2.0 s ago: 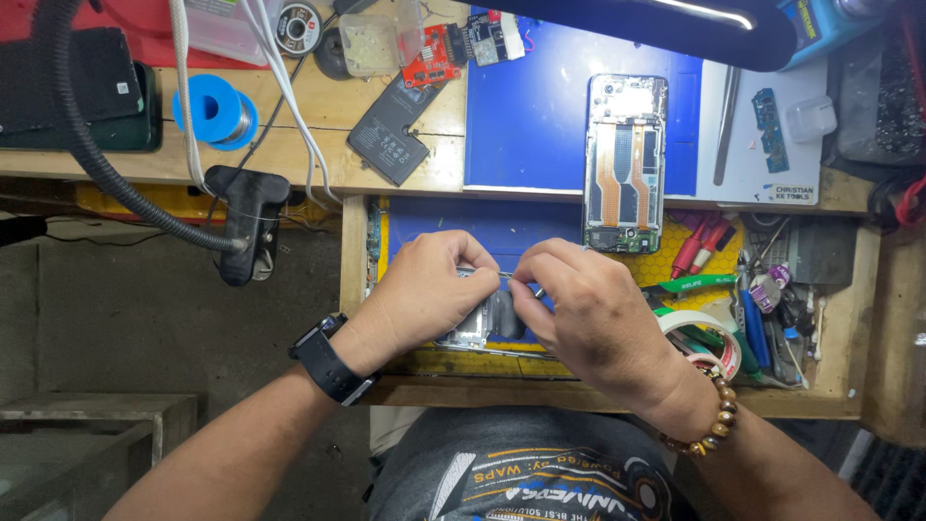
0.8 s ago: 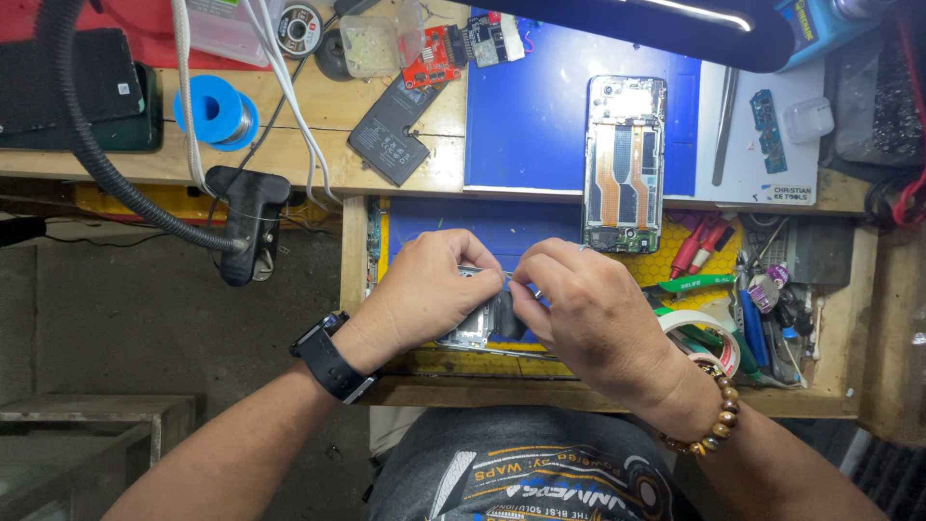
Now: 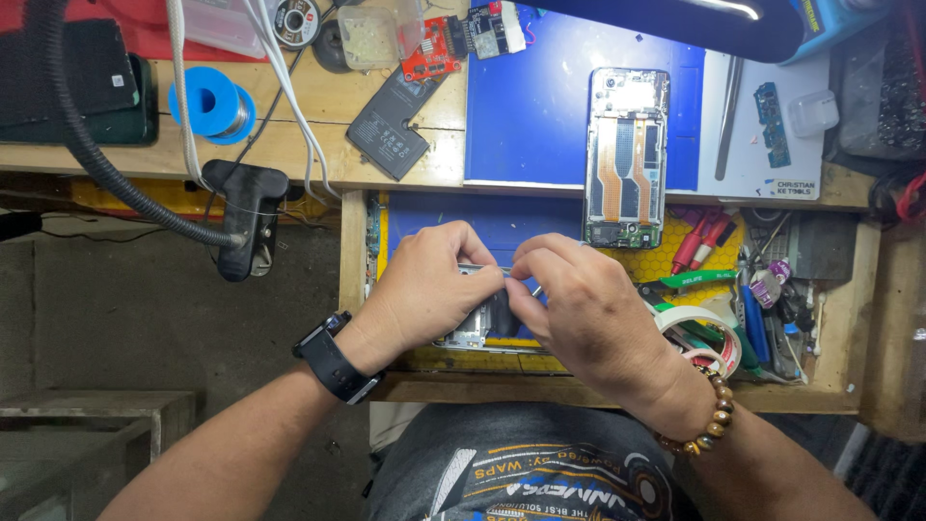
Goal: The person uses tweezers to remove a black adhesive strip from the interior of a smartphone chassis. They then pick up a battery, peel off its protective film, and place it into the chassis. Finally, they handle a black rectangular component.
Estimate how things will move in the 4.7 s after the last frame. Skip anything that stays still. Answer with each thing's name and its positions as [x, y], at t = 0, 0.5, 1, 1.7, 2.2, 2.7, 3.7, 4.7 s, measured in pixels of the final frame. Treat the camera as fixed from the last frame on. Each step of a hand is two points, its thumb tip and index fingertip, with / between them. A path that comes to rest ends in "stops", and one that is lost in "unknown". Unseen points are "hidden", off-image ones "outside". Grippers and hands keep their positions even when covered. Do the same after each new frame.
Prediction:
silver phone midframe with black flap: [515, 308] [517, 305] [517, 307] [520, 315] [519, 316] [528, 317] [485, 312] [477, 301]
red-capped precision screwdriver: [537, 291] [540, 285] [539, 286] hidden hidden [543, 265] stops
pink-handled scissors: hidden hidden hidden hidden hidden hidden [591, 346] [627, 312]
left hand: [498, 271]/[481, 270] [494, 273]/[477, 269] [495, 274]/[477, 273] [495, 279]/[477, 275] [490, 278]/[474, 278] [479, 279]/[471, 281] [462, 269]/[456, 276] [455, 258]/[449, 266]
right hand: [508, 289]/[523, 281] [515, 291]/[531, 279] [506, 287]/[518, 269] [512, 282]/[522, 276] [521, 276]/[519, 271] [615, 286]/[609, 263] [615, 371]/[663, 336] [734, 337]/[746, 326]

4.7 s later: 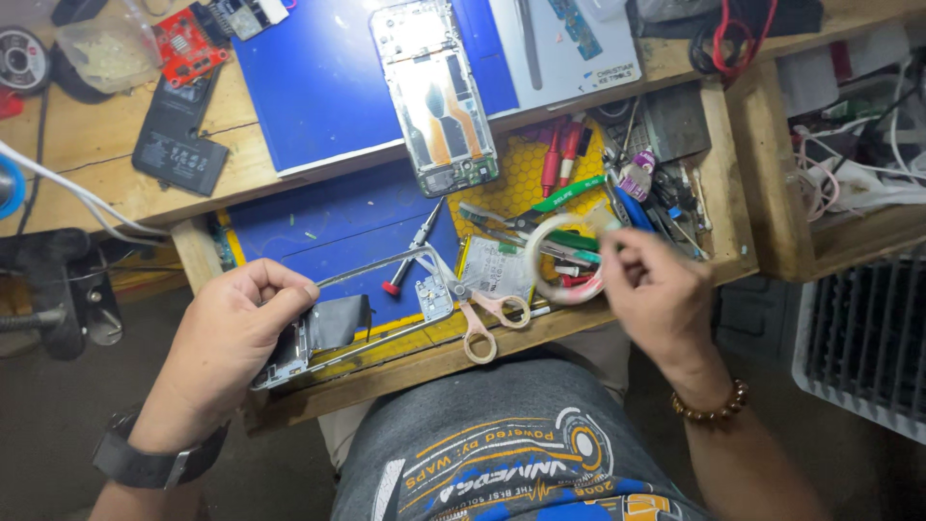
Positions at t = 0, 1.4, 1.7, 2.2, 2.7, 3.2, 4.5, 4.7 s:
silver phone midframe with black flap: [354, 318] [398, 330] [404, 330] [431, 343] [435, 360] stops
curved metal tweezers: [528, 36] hidden [521, 16] [569, 244] [468, 319] stops
roll of masking tape: [567, 259] [579, 208] stops
left hand: [310, 288]/[311, 296] [355, 300]/[355, 310] [364, 299]/[365, 306] [381, 319]/[376, 324] [393, 330]/[382, 338] stops
right hand: [602, 249]/[608, 236] [521, 1]/outside [537, 40]/[548, 12] [552, 257]/[545, 234] [477, 338]/[464, 316] stops

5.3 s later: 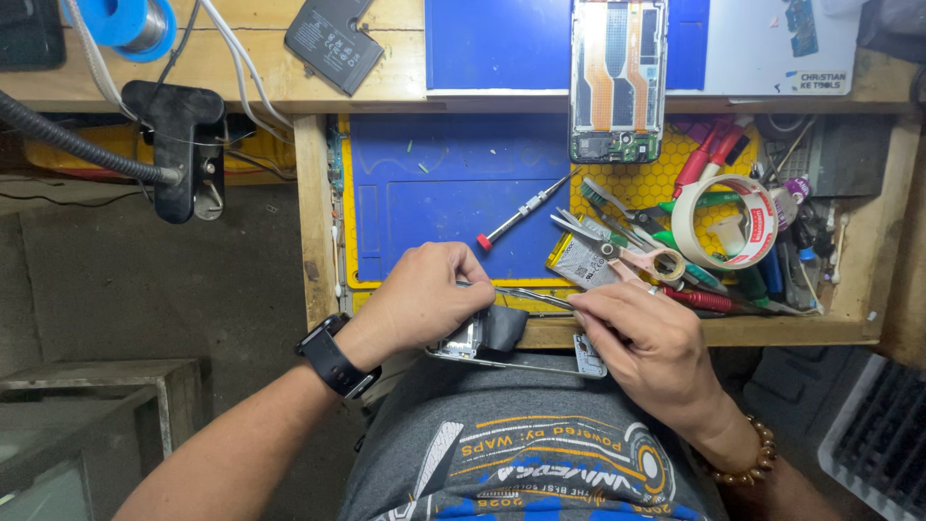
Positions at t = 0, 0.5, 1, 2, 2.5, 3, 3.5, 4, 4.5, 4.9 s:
right hand: [584, 318]/[579, 297] [589, 321]/[585, 300] [576, 311]/[571, 291] [580, 314]/[577, 295] [577, 317]/[575, 299] [579, 318]/[576, 300] [565, 315]/[561, 296] [561, 310]/[558, 293] stops

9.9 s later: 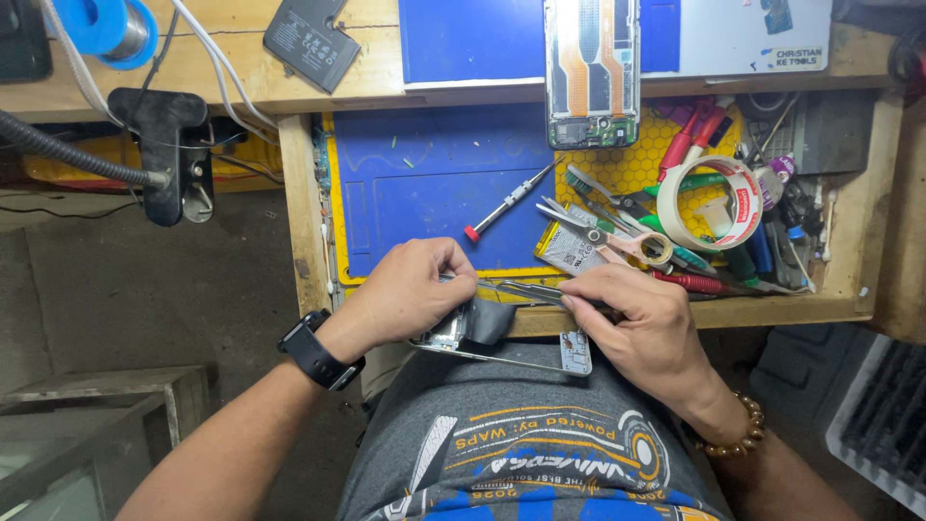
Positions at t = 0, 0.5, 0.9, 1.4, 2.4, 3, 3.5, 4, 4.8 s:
silver phone midframe with black flap: [503, 326] [499, 320] [506, 315] [497, 306] [452, 261] [443, 262] [448, 247] [434, 308] [461, 310]
curved metal tweezers: [547, 295] [577, 288] [581, 281] [568, 278] [526, 255] [509, 298] [523, 263] [563, 253] [557, 304]
left hand: [471, 282]/[459, 286] [465, 280]/[455, 287] [467, 272]/[464, 278] [471, 257]/[466, 252] [421, 263]/[432, 233] [406, 242]/[428, 228] [430, 258]/[440, 224] [413, 278]/[426, 280] [442, 338]/[421, 285]
right hand: [571, 300]/[568, 284] [590, 295]/[591, 279] [574, 296]/[573, 283] [567, 294]/[570, 281] [528, 279]/[526, 271] [518, 316]/[511, 294] [515, 285]/[511, 272] [546, 263]/[548, 256] [561, 308]/[548, 291]

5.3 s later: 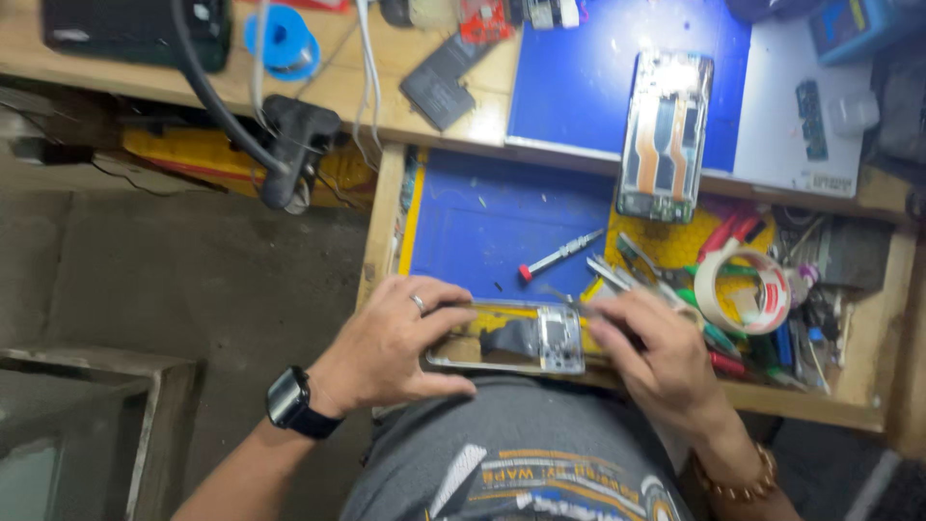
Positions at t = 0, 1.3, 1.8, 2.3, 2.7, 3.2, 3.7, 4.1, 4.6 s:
curved metal tweezers: [596, 316] [536, 221] [532, 220] [568, 300] [582, 316] stops
left hand: [471, 390]/[468, 316] [479, 368]/[464, 318] [480, 371]/[465, 320] [474, 374]/[466, 316] stops
right hand: [595, 323]/[593, 304] [539, 228]/[545, 218] [535, 226]/[541, 218] [576, 307]/[578, 294] [591, 327]/[594, 312] stops

